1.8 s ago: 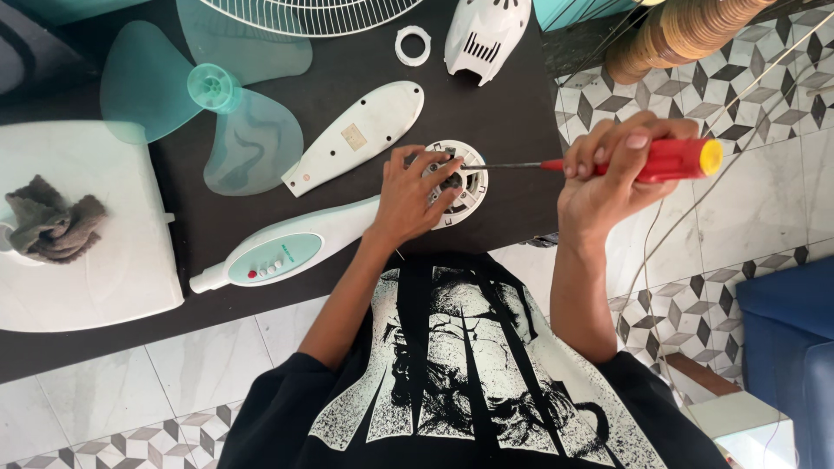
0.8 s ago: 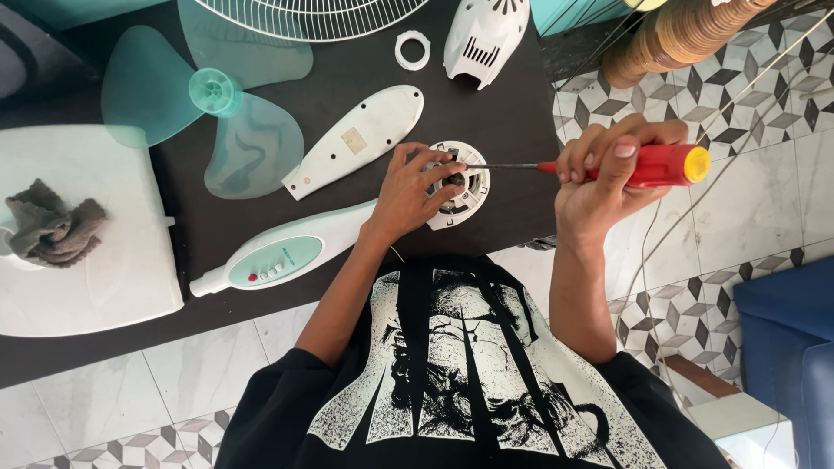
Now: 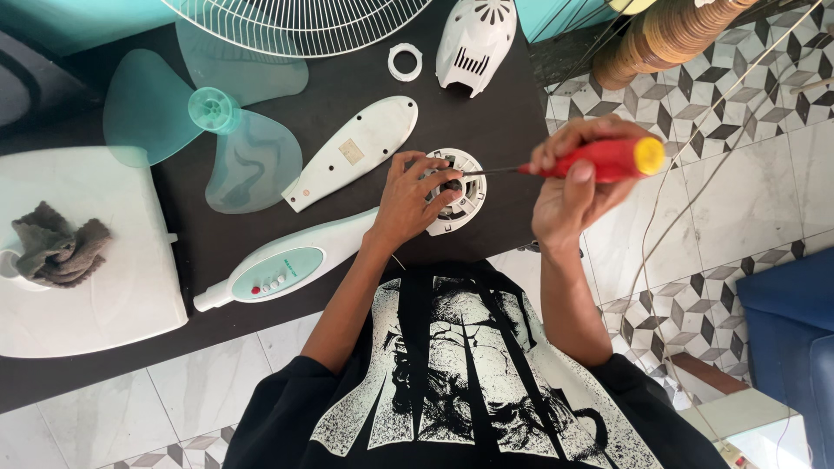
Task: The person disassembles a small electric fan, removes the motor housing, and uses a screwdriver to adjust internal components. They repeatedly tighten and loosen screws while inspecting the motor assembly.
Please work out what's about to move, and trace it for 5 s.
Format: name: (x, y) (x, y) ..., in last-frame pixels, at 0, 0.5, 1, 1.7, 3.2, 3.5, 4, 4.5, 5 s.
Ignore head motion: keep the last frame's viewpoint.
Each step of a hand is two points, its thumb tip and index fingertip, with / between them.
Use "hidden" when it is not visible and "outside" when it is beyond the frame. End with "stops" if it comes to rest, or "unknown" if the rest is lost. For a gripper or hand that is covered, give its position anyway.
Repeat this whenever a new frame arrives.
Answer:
red screwdriver with yellow cap: (584, 163) (559, 174) (522, 161) (537, 159) (554, 168) (550, 171) (544, 160) (548, 118) (540, 121)
round white fan motor assembly: (450, 189) (448, 185) (447, 181) (447, 178) (444, 180) (447, 177) (449, 174) (452, 164) (448, 165)
left hand: (459, 193)/(459, 175) (464, 201)/(457, 172) (464, 196)/(457, 169) (463, 192)/(455, 169) (467, 192)/(462, 179) (464, 191)/(461, 173) (466, 189)/(465, 170) (468, 179)/(469, 156) (462, 180)/(465, 157)
right hand: (584, 157)/(604, 124) (533, 168)/(594, 151) (506, 169)/(551, 129) (510, 163)/(565, 139) (527, 159)/(584, 144) (528, 160)/(580, 149) (516, 149)/(573, 143) (540, 124)/(571, 72) (508, 127)/(564, 101)

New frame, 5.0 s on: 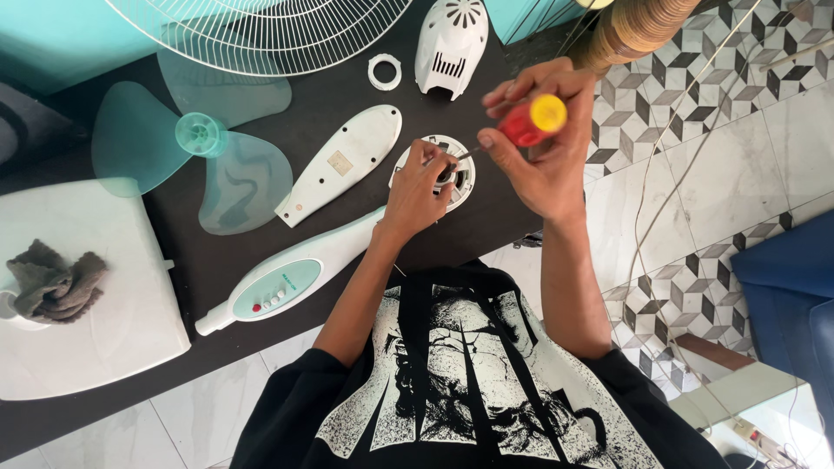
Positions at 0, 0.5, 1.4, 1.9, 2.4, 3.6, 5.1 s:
red screwdriver with yellow cap: (516, 128) (519, 113) (502, 121) (492, 53) (548, 116) (465, 184) (598, 119)
round white fan motor assembly: (437, 175) (433, 180) (435, 174) (429, 147) (413, 146) (411, 150) (438, 170)
left hand: (451, 188)/(452, 165) (448, 195)/(446, 177) (451, 189)/(452, 168) (437, 146)/(429, 124) (414, 141)/(402, 122) (413, 154)/(399, 129) (455, 184)/(450, 163)
right hand: (486, 136)/(537, 107) (530, 123)/(531, 60) (466, 119)/(506, 83) (494, 29)/(509, 18) (522, 92)/(529, 81) (444, 158)/(443, 142) (630, 107)/(642, 82)

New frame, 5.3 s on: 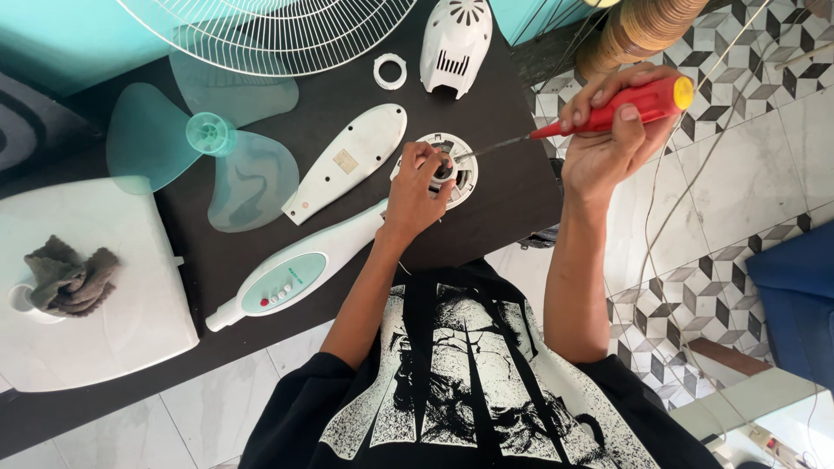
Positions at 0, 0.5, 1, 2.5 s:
red screwdriver with yellow cap: (592, 120) (570, 109) (566, 100) (568, 118)
right hand: (625, 105)/(632, 89) (589, 87)/(606, 71) (576, 64)/(610, 63) (584, 89)/(609, 81)

